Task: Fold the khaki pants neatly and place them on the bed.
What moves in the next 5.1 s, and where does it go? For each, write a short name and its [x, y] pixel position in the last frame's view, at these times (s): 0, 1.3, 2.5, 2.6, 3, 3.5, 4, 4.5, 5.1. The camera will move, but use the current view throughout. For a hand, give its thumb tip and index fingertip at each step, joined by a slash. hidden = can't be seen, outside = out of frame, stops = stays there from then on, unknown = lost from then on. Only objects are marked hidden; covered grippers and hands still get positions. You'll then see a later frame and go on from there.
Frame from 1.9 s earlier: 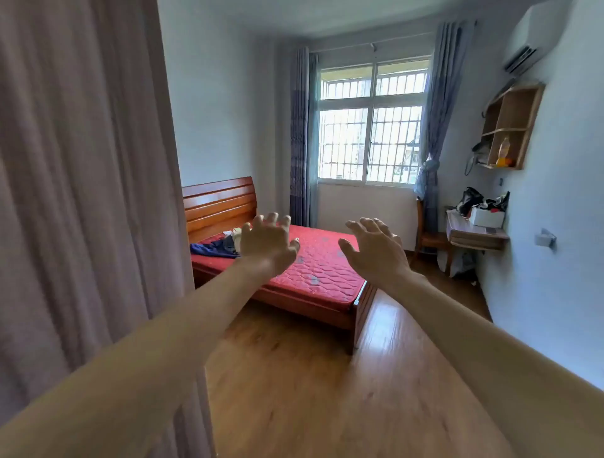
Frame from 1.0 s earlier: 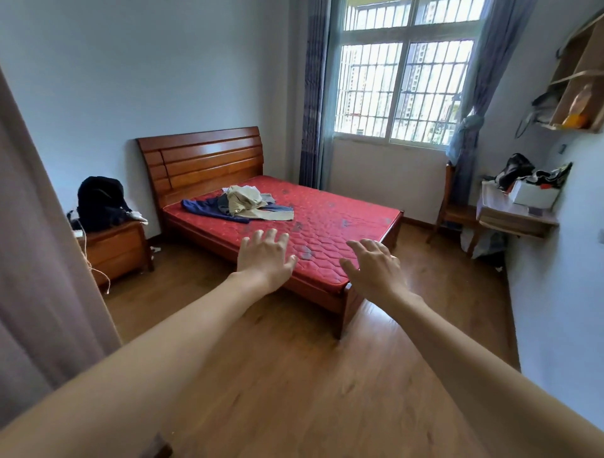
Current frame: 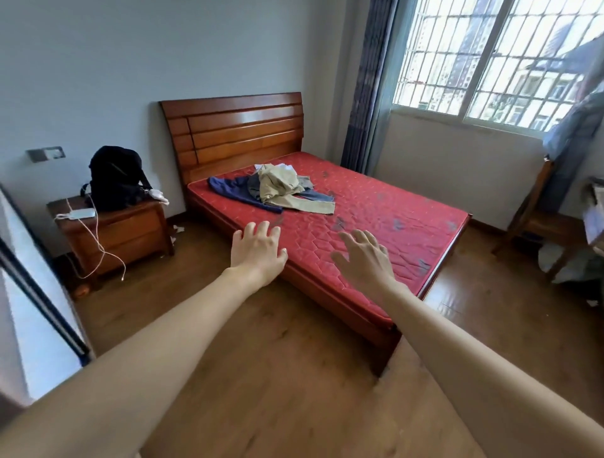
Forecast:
left hand: [285, 246]/[276, 224] [253, 157]/[247, 149] [239, 141]/[236, 137] [235, 140]/[232, 136] [233, 148]/[232, 145] [246, 138]/[247, 136] [262, 143]/[265, 143] [281, 158]/[285, 158] [295, 179]/[299, 178]
right hand: [333, 249]/[338, 230] [278, 158]/[280, 153] [259, 140]/[261, 138] [256, 138]/[257, 134] [250, 148]/[254, 148] [262, 140]/[267, 140] [270, 148]/[276, 150] [283, 164]/[289, 167] [290, 185]/[297, 189]

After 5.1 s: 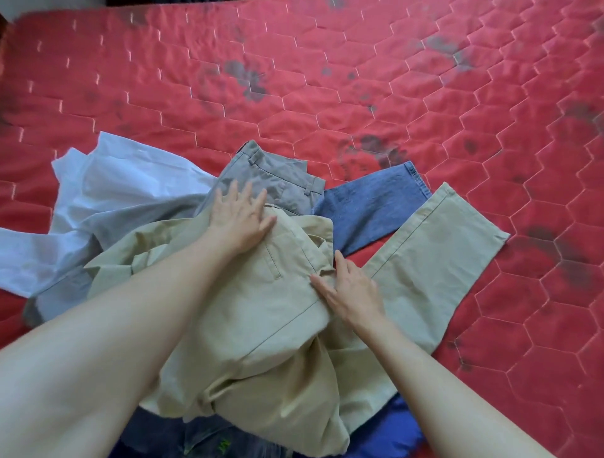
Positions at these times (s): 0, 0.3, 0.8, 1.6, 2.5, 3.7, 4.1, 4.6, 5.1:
khaki pants: [274, 312] [273, 313] [265, 388] hidden hidden hidden hidden hidden hidden
left hand: [274, 214]/[263, 188] [276, 210]/[255, 205] [195, 227]/[179, 243] unknown
right hand: [313, 271]/[336, 251] [315, 289]/[331, 283] [383, 300]/[394, 307] unknown

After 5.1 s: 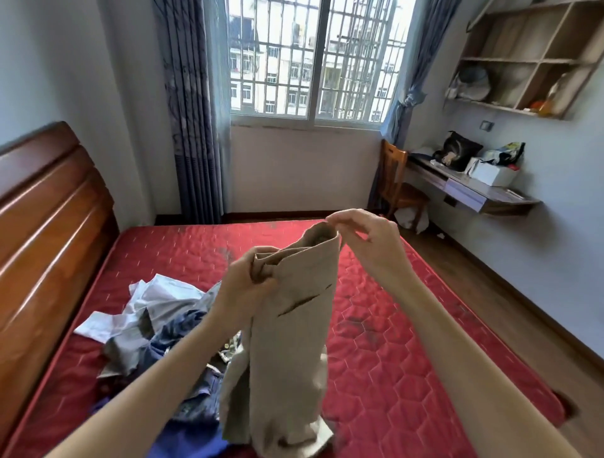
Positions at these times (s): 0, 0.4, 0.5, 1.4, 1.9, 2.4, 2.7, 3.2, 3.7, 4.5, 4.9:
khaki pants: [288, 349] [276, 415] [278, 424] [282, 341] [381, 357] [561, 327] [572, 275] [564, 228] outside [499, 295] [428, 289]
left hand: [278, 282]/[281, 254] [257, 365]/[278, 332] [258, 377]/[280, 346] [257, 281]/[260, 281] [373, 279]/[383, 281] [557, 215]/[565, 187] [530, 224]/[537, 205] [507, 227]/[504, 231] [584, 252]/[576, 254] [461, 317]/[467, 318] [401, 305]/[407, 308]
right hand: [339, 226]/[327, 219] [337, 370]/[327, 349] [337, 396]/[323, 373] [322, 283]/[327, 291] [428, 275]/[424, 268] [599, 187]/[575, 190] outside outside outside [488, 211]/[490, 215] [411, 225]/[422, 228]

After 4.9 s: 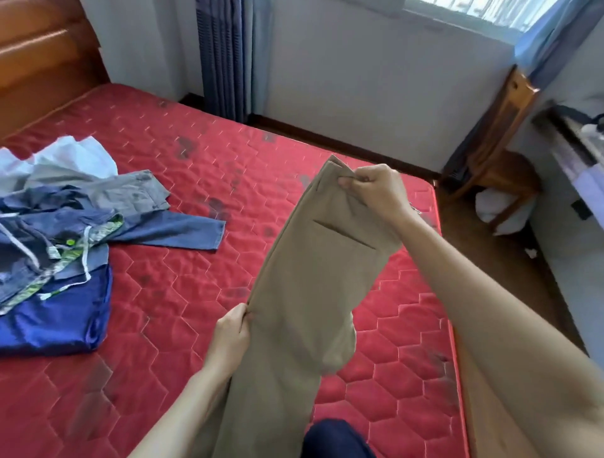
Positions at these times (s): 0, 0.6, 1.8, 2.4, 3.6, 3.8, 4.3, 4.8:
khaki pants: [297, 316] [290, 247] [287, 258] [288, 263] [285, 270] [283, 272] stops
left hand: [247, 315]/[251, 326] [259, 245]/[260, 246] [252, 246]/[250, 233] [269, 252]/[260, 241] [249, 252]/[247, 254] [250, 251]/[248, 253] [249, 253]/[247, 253] [252, 261]/[248, 267]
right hand: [342, 180]/[362, 196] [298, 176]/[304, 182] [310, 213]/[312, 217] [322, 252]/[315, 241] [330, 255]/[327, 250] [329, 258]/[326, 255] [346, 263]/[345, 258] [325, 257]/[324, 258]

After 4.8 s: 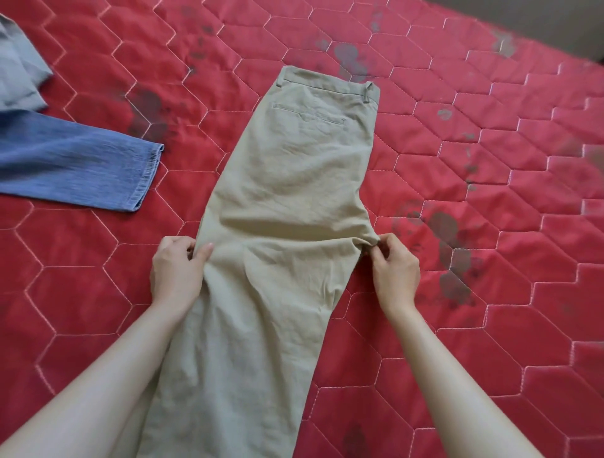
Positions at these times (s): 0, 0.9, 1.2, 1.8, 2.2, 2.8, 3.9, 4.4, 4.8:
khaki pants: [269, 274] [291, 253] [285, 248] [281, 259] [282, 280] [254, 321] outside outside outside
left hand: [208, 242]/[198, 255] [291, 264]/[284, 219] [265, 234]/[260, 201] [262, 234]/[258, 199] [255, 247]/[246, 213] [186, 323]/[181, 321] outside outside outside
right hand: [373, 244]/[370, 246] [317, 216]/[322, 187] [294, 189]/[299, 161] [266, 193]/[271, 168] [355, 249]/[373, 226] [313, 318]/[307, 318] outside outside outside

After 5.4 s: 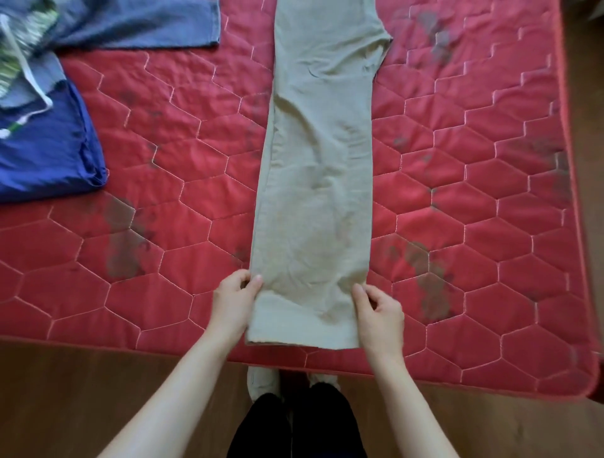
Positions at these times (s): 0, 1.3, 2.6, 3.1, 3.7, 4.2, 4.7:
khaki pants: [319, 151] [313, 168] [316, 134] [318, 121] [320, 106] stops
left hand: [259, 276]/[264, 284] [262, 231]/[259, 231] [276, 99]/[270, 108] [277, 79]/[266, 77] [285, 53]/[278, 40] [300, 72]/[288, 51] [300, 72]/[288, 51]
right hand: [355, 283]/[352, 303] [353, 244]/[351, 246] [364, 111]/[362, 123] [370, 96]/[370, 109] [385, 69]/[393, 68] [407, 77]/[423, 66] [389, 57]/[395, 43]

